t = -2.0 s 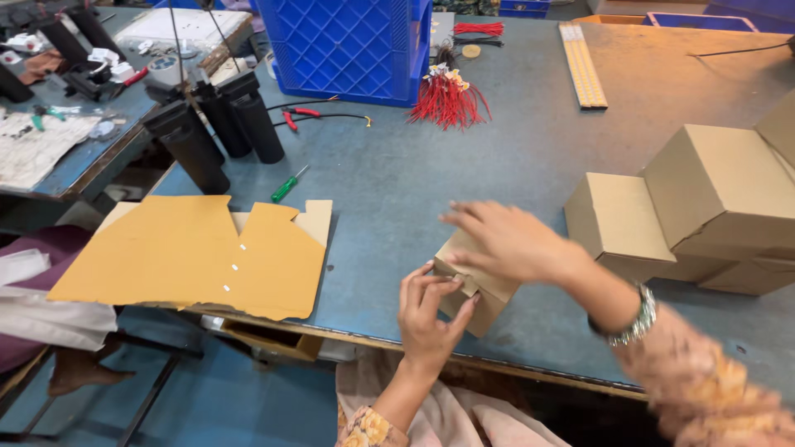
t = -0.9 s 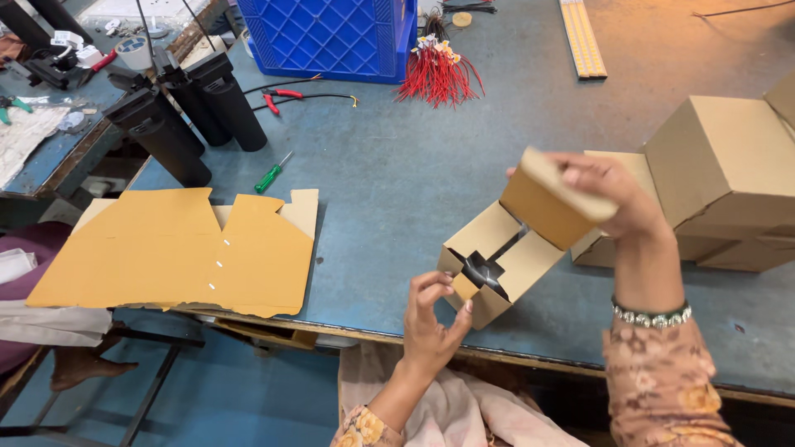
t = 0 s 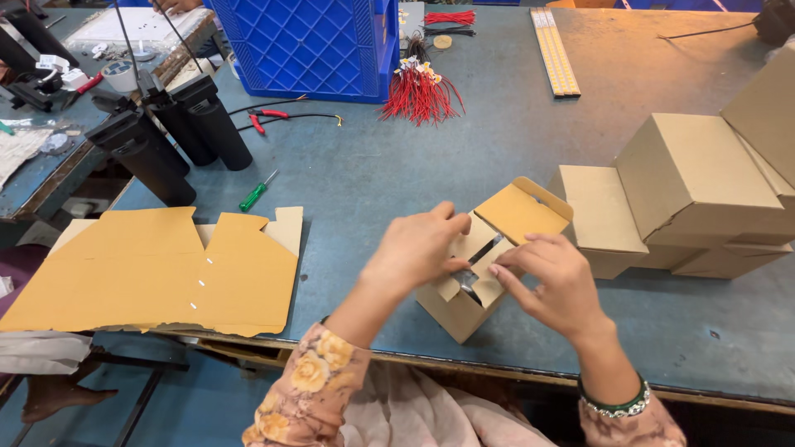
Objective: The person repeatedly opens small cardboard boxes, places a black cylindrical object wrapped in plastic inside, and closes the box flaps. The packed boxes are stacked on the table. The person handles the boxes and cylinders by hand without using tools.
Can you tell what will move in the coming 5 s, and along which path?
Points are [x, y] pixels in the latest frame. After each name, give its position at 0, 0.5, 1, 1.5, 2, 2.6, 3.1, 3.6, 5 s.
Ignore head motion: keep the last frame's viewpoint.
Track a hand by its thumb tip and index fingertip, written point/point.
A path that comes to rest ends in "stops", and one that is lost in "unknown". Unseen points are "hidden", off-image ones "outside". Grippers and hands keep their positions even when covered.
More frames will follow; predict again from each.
small cardboard box: [475, 276] [457, 282] [441, 277] [452, 286] [465, 298] [453, 288] [462, 287] [442, 315] [463, 307]
black metal cylinder: [456, 275] [456, 275] [456, 275] [456, 275] [456, 275] [465, 272] [446, 265] [439, 261] [338, 188]
clear plastic bag: hidden [451, 258] [451, 258] [459, 261] [474, 273] [472, 267] [454, 256] [442, 278] [463, 301]
left hand: [464, 268]/[461, 234] [394, 234]/[401, 225] [374, 246]/[380, 243] [458, 286]/[448, 280] [424, 252]/[421, 244] [457, 304]/[453, 286] [447, 298]/[440, 288] [433, 305]/[441, 288] [472, 375]/[455, 290]
right hand: [498, 269]/[503, 266] [497, 306]/[505, 265] [492, 311]/[488, 288] [471, 290]/[473, 283] [613, 279]/[588, 277] [466, 319]/[495, 243] [427, 332]/[472, 216] [435, 318]/[462, 212] [546, 273]/[538, 261]

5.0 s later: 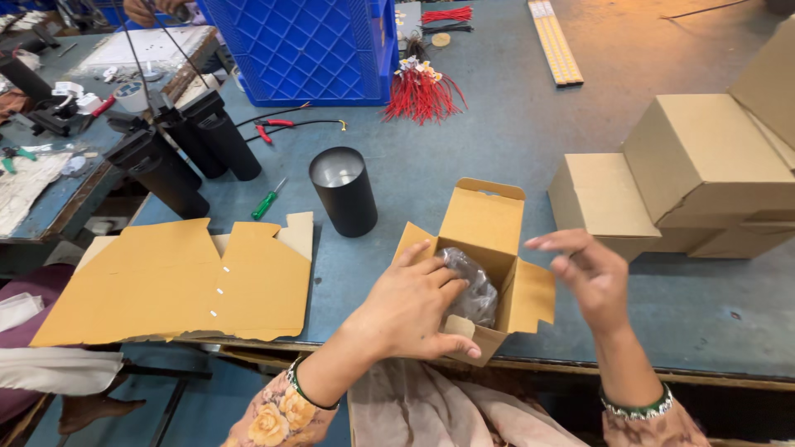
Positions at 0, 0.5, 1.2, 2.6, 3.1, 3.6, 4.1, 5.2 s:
small cardboard box: [472, 296] [478, 285] [500, 284] [481, 283] [483, 281] [481, 281] [484, 282] [503, 154]
clear plastic bag: [470, 286] [477, 265] [477, 265] hidden hidden hidden hidden hidden
left hand: [484, 360]/[463, 280] [451, 312]/[414, 233] [514, 328]/[499, 292] [476, 333]/[440, 283] [475, 331]/[445, 294] [476, 325]/[442, 292] [478, 318]/[441, 291] [413, 275]/[403, 263]
right hand: [553, 258]/[545, 246] [556, 254]/[512, 227] [515, 263]/[512, 226] [498, 313]/[484, 299] [505, 311]/[485, 299] [499, 328]/[484, 297] [477, 323]/[486, 303] [493, 201]/[517, 164]

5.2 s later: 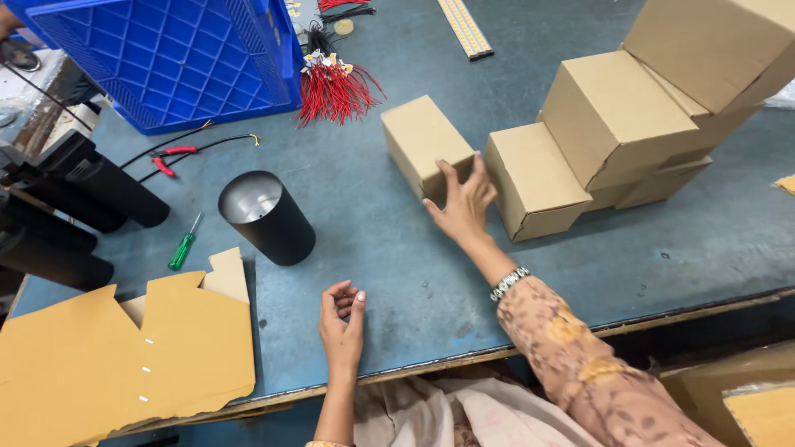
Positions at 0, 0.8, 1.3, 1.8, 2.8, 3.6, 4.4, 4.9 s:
small cardboard box: [535, 181] [529, 182] [467, 284] [463, 282] [407, 298] [374, 313] [404, 280] [392, 291]
left hand: [360, 295]/[348, 284] [358, 298]/[352, 292] [359, 305]/[351, 298] [479, 336]/[463, 300] [412, 325]/[369, 317] [383, 361]/[351, 355] [394, 354]/[387, 336] [369, 308]/[347, 276]
right hand: [426, 198]/[441, 158] [512, 220]/[596, 193] [452, 295]/[463, 223] [475, 240]/[456, 227] [393, 241]/[383, 225] [355, 360]/[325, 263] [433, 181]/[434, 181] [427, 228]/[424, 200]

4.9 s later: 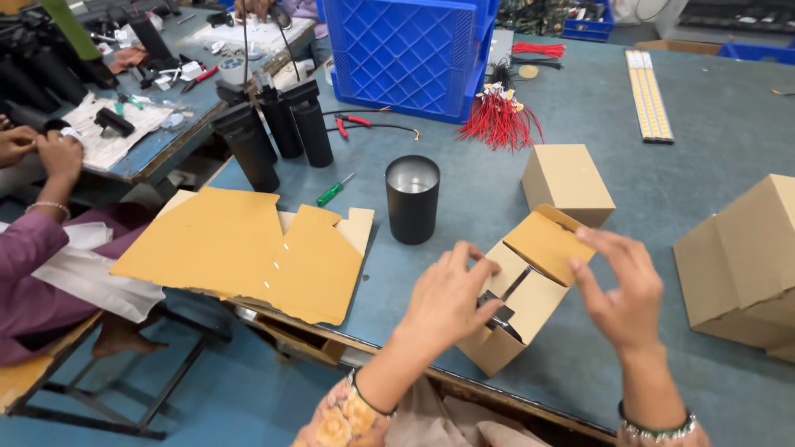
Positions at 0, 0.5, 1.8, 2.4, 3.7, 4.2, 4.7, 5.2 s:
small cardboard box: [512, 304] [517, 311] [506, 331] [504, 330] [556, 319] [547, 311] [550, 314] [555, 316]
black metal cylinder: [507, 310] [507, 310] [507, 310] [506, 331] [353, 243] [404, 240] [410, 203] [410, 203]
clear plastic bag: hidden [527, 292] [509, 309] [519, 325] [564, 289] [564, 289] [564, 289] [569, 321]
left hand: [498, 301]/[493, 266] [455, 274]/[457, 254] [520, 295]/[520, 287] [513, 351]/[510, 339] [343, 315]/[314, 287] [417, 250]/[411, 241] [503, 292]/[485, 184] [544, 333]/[547, 328]
right hand: [577, 262]/[588, 236] [528, 347]/[541, 305] [528, 351]/[538, 340] [546, 340]/[570, 336] [552, 359]/[621, 295] [543, 354]/[615, 296] [547, 360]/[618, 303] [537, 359]/[620, 311]

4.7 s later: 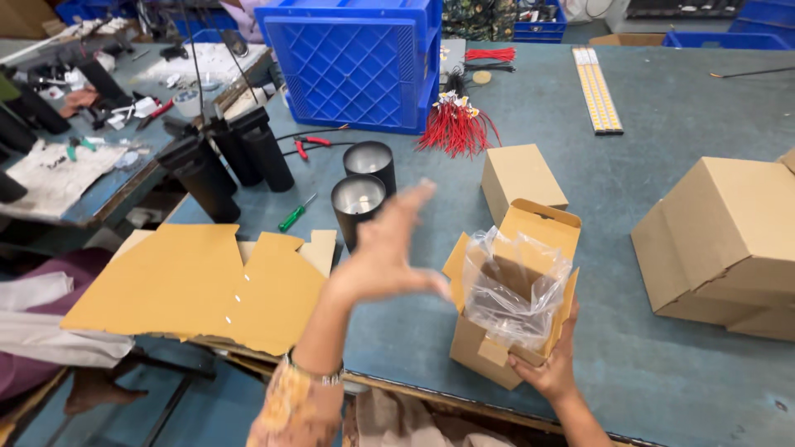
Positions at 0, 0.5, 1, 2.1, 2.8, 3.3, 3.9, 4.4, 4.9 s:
small cardboard box: [507, 310] [509, 313] [485, 309] [461, 301] [481, 303] [490, 302] [489, 303] [484, 302] [512, 295]
clear plastic bag: [513, 286] [525, 316] [472, 304] hidden hidden hidden hidden hidden hidden
left hand: [446, 297]/[423, 189] [501, 331]/[504, 325] [459, 285]/[434, 237] [473, 338]/[459, 312] [467, 348]/[456, 312] [466, 324]/[446, 307] [462, 334]/[455, 307] [464, 316]/[459, 309] [394, 293]/[401, 287]
right hand: [507, 357]/[570, 293] [493, 358]/[565, 302] [484, 346]/[519, 301] [492, 292]/[488, 266] [479, 347]/[480, 318] [460, 340]/[485, 320] [465, 340]/[488, 323] [468, 321]/[483, 315] [541, 314]/[553, 231]

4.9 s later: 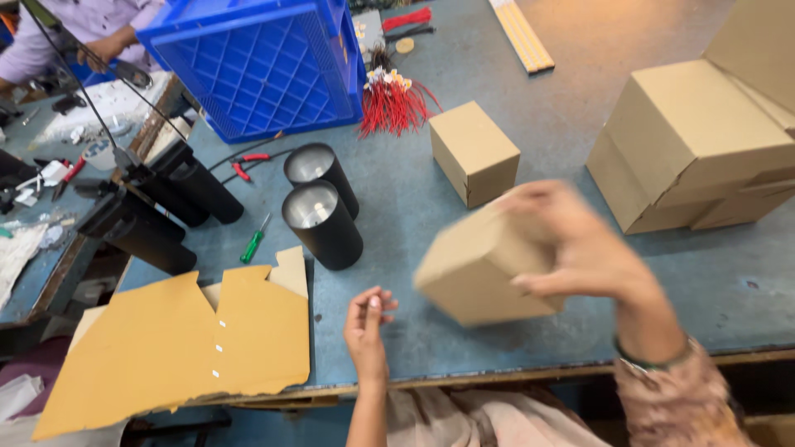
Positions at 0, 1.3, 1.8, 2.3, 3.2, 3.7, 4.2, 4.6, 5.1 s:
small cardboard box: [487, 267] [435, 159] stops
small cardboard box: [691, 130] [691, 130] [656, 170] [489, 270] [487, 264] [491, 270] [487, 269] [487, 269] [499, 256]
left hand: [375, 299]/[381, 290] [414, 298]/[414, 291] [410, 297]/[411, 293] [410, 300]/[409, 295] [491, 315]/[465, 293] [484, 300]/[456, 277] [483, 306]/[463, 296] stops
right hand: [517, 281]/[506, 198] [660, 148]/[780, 123] [631, 209]/[728, 164] [492, 265]/[492, 222] [514, 246]/[502, 227] [515, 245]/[504, 226] [478, 284]/[503, 226] [482, 247]/[496, 213] [551, 196]/[525, 199]

